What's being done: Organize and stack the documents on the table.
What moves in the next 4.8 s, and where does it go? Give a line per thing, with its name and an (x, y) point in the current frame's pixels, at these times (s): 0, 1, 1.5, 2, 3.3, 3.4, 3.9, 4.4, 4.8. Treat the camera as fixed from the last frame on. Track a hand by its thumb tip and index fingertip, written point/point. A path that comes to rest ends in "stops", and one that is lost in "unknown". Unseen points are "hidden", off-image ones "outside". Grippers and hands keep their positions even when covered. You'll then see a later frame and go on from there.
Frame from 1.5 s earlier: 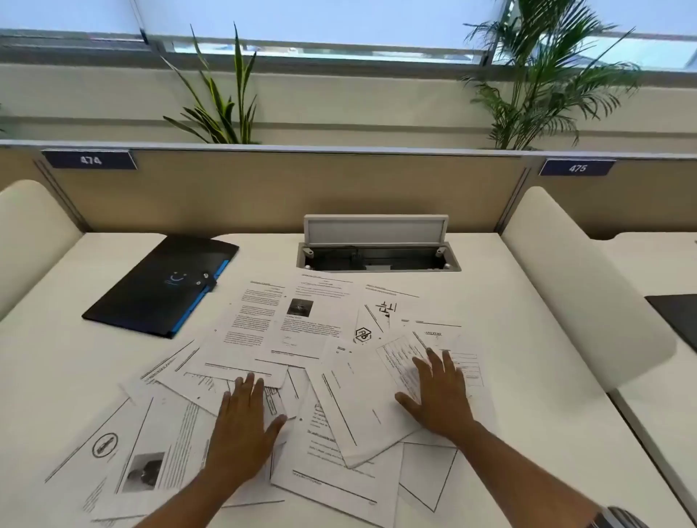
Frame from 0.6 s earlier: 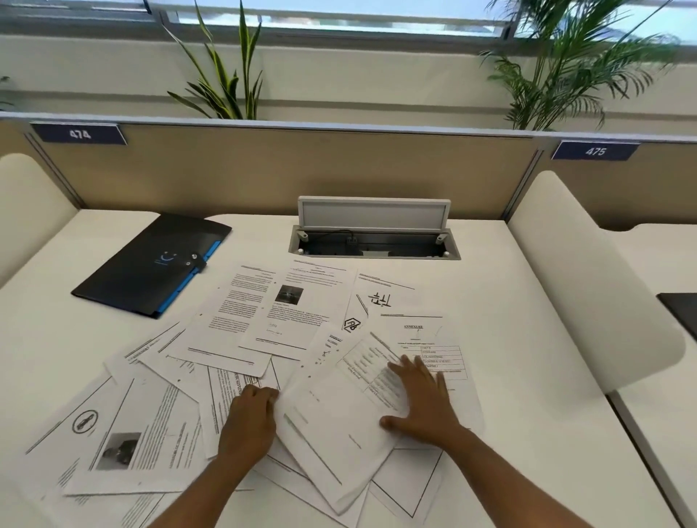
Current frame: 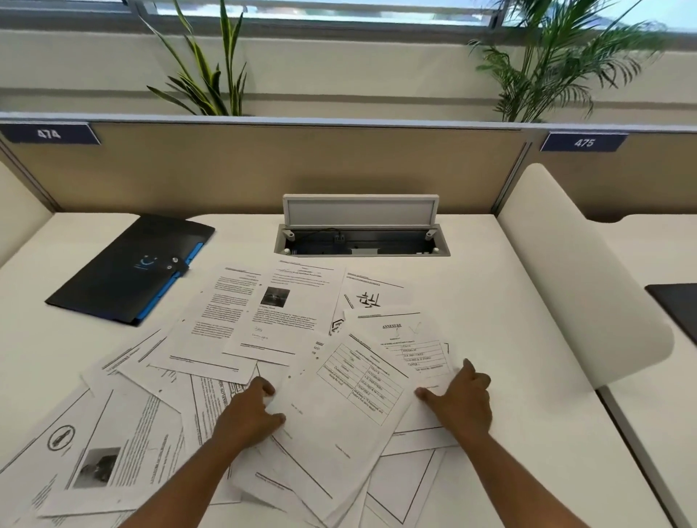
bunch of printed sheets with a table: (338, 419) (282, 389) (277, 392) (275, 391) (235, 380) (239, 379) (213, 412) (225, 458) (207, 453)
annexure sheet with a table: (414, 365) (438, 368) (382, 350) (354, 325) (424, 288) (413, 294) (342, 360) (361, 347) (339, 320)
sheet with a small dark photo: (285, 310) (285, 310) (285, 310) (285, 310) (324, 276) (311, 287) (250, 392) (208, 383) (162, 387)
sheet with a hexagonal logo: (340, 324) (340, 324) hidden hidden (350, 365) (346, 376) (314, 476) (308, 412) (289, 387)
left hand: (288, 415)/(273, 394) (236, 411)/(230, 386) (236, 411)/(231, 397) (234, 411)/(230, 396) (186, 410)/(188, 388) (195, 404)/(193, 382) (218, 382)/(217, 387) (171, 404)/(173, 383) (131, 406)/(138, 383)
right hand: (415, 393)/(468, 368) (460, 387)/(462, 379) (400, 352)/(403, 346) (354, 349)/(360, 336) (434, 327)/(443, 320) (426, 332)/(435, 322) (385, 374)/(385, 359) (396, 369)/(404, 358) (382, 339)/(389, 326)

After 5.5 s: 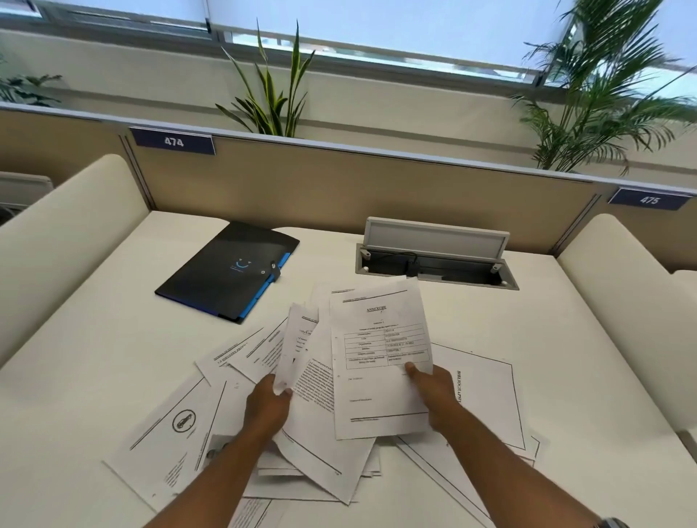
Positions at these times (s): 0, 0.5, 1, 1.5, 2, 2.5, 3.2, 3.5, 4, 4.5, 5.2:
bunch of printed sheets with a table: (289, 463) (318, 452) (293, 467) (285, 469) hidden hidden hidden hidden hidden hidden hidden
annexure sheet with a table: (379, 357) (431, 336) (371, 341) (355, 360) (328, 387) (352, 347) (389, 360) (393, 356) (395, 351) (409, 336) (376, 326)
sheet with a hexagonal logo: (321, 419) (314, 373) (306, 395) (301, 416) hidden hidden hidden hidden hidden hidden hidden
left hand: (287, 389)/(282, 379) (266, 383)/(269, 384) (266, 403)/(274, 387) (271, 402)/(275, 385) (286, 409)/(275, 381) (320, 382)/(313, 351) (375, 346)/(356, 325) (371, 347)/(356, 329) (372, 348)/(359, 332) (367, 347)/(347, 326) (312, 335)/(308, 325)
right hand: (407, 363)/(409, 363) (440, 361)/(443, 358) (380, 368)/(384, 355) (373, 380)/(378, 372) (350, 398)/(356, 385) (367, 359)/(373, 349) (411, 345)/(415, 325) (419, 343)/(419, 326) (417, 343)/(418, 327) (425, 330)/(429, 320) (453, 320)/(444, 306)

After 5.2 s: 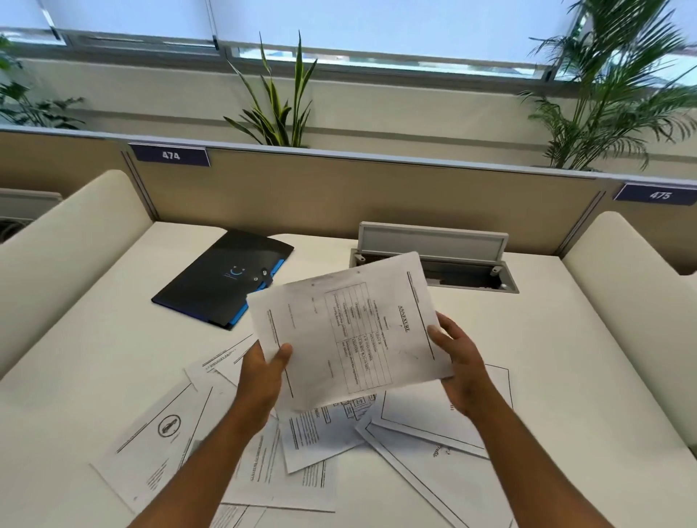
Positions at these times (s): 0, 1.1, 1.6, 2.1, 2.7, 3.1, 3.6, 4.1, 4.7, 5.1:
annexure sheet with a table: (351, 332) (349, 343) (346, 348) (339, 361) (340, 356) (342, 348) (334, 346) (359, 332) (339, 350) (344, 346)
left hand: (286, 342)/(284, 331) (325, 383)/(324, 366) (325, 386)/(321, 368) (283, 375)/(274, 339) (281, 369)/(262, 330) (283, 365)/(280, 354) (274, 351)/(264, 339) (296, 366)/(259, 341) (296, 360)/(294, 347) (303, 367)/(297, 356)
right hand: (427, 326)/(421, 311) (377, 372)/(372, 355) (368, 379)/(361, 369) (396, 365)/(400, 322) (391, 354)/(423, 314) (383, 360)/(388, 359) (405, 344)/(438, 335) (394, 341)/(394, 330) (386, 338)/(410, 295) (380, 338)/(418, 298)

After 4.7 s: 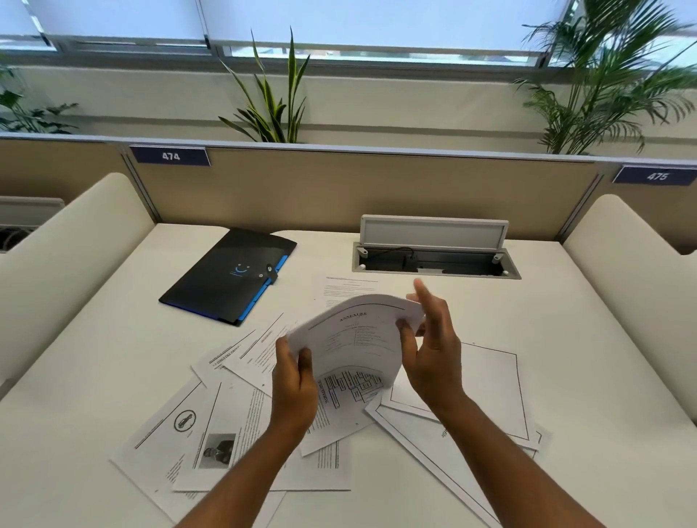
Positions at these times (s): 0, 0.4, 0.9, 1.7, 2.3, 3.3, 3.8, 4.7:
annexure sheet with a table: (351, 337) (355, 335) (345, 356) (327, 430) (325, 430) (323, 419) stops
bibliography title sheet: (460, 390) (460, 390) (460, 390) (460, 381) (486, 401) (497, 432) (476, 466) (426, 417)
bordered title sheet: (449, 457) (449, 457) (449, 457) (449, 457) (449, 457) (449, 457) (467, 378) (419, 479)
left hand: (310, 349)/(307, 336) (315, 357)/(308, 347) (312, 369)/(306, 359) (286, 427)/(272, 413) (283, 431)/(272, 418) (282, 413)/(279, 400) (285, 412)/(282, 399) (288, 408)/(287, 396)
right hand: (396, 324)/(418, 281) (389, 326)/(426, 285) (380, 358)/(379, 351) (452, 385)/(458, 332) (481, 409)/(498, 361) (513, 424)/(533, 415) (494, 446)/(506, 415) (412, 353)/(398, 354)

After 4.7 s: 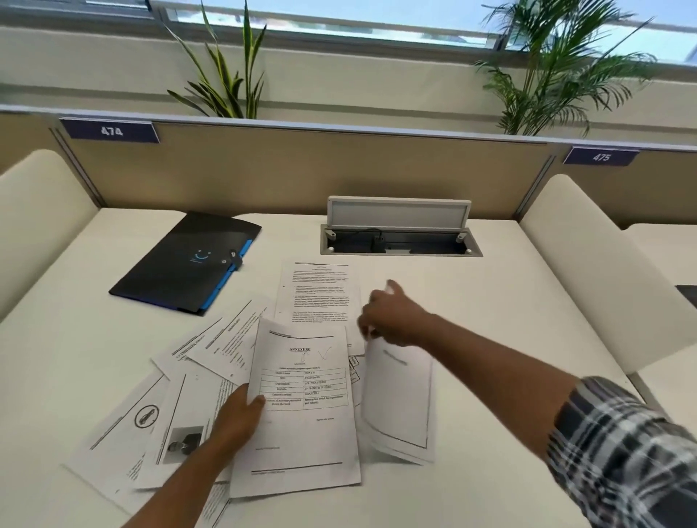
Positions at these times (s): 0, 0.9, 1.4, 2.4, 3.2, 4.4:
annexure sheet with a table: (300, 405) (307, 473) (326, 465) hidden hidden hidden
bibliography title sheet: (397, 392) (335, 383) (322, 369) (320, 325) (342, 298) (327, 327)
bordered title sheet: (394, 452) (354, 459) hidden hidden hidden hidden
left hand: (259, 395)/(258, 384) (292, 390)/(277, 386) (276, 374)/(273, 358) (301, 312)/(277, 307) (292, 334)/(275, 330) (284, 348)/(272, 337)
right hand: (382, 332)/(369, 334) (367, 376)/(385, 359) (348, 348)/(360, 352) (338, 318)/(347, 300) (357, 321)/(356, 318) (363, 347)/(362, 336)

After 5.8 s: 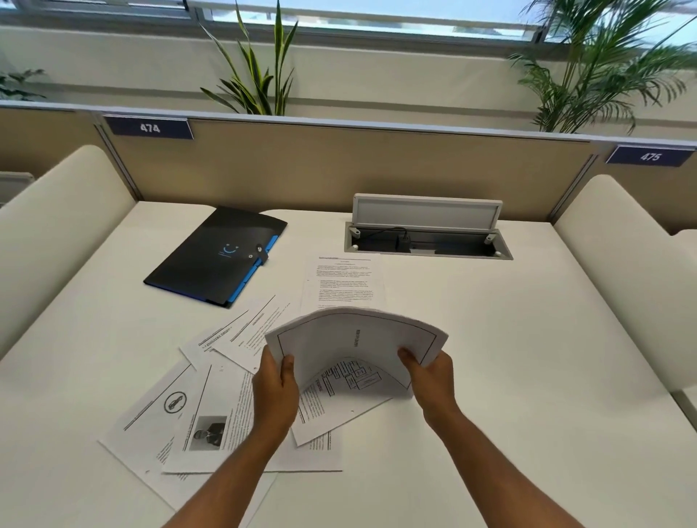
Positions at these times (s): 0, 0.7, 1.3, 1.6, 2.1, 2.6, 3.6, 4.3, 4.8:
bibliography title sheet: (356, 340) (376, 309) (377, 310) (374, 340) (406, 330) (368, 301) (374, 310) (378, 360) (356, 357)
sheet of text paragraphs: (344, 283) (344, 283) (344, 283) (344, 283) (344, 283) (344, 283) (302, 224) (308, 294) hidden
sheet with a block diagram: (340, 394) (340, 394) (340, 394) (340, 394) (340, 394) (342, 356) (322, 343) (313, 384) (320, 432)
left hand: (289, 354)/(281, 344) (313, 355)/(299, 336) (321, 301)/(326, 290) (325, 355)/(322, 336) (302, 369)/(280, 349) (302, 347)/(288, 322) (292, 345)/(290, 337) (303, 394)/(298, 389) (312, 392)/(306, 368)
right hand: (400, 349)/(405, 343) (407, 322)/(416, 311) (409, 306)/(418, 299) (395, 358)/(400, 362) (426, 353)/(430, 344) (386, 314)/(395, 309) (388, 324)/(394, 321) (397, 384)/(402, 374) (381, 381)/(387, 369)

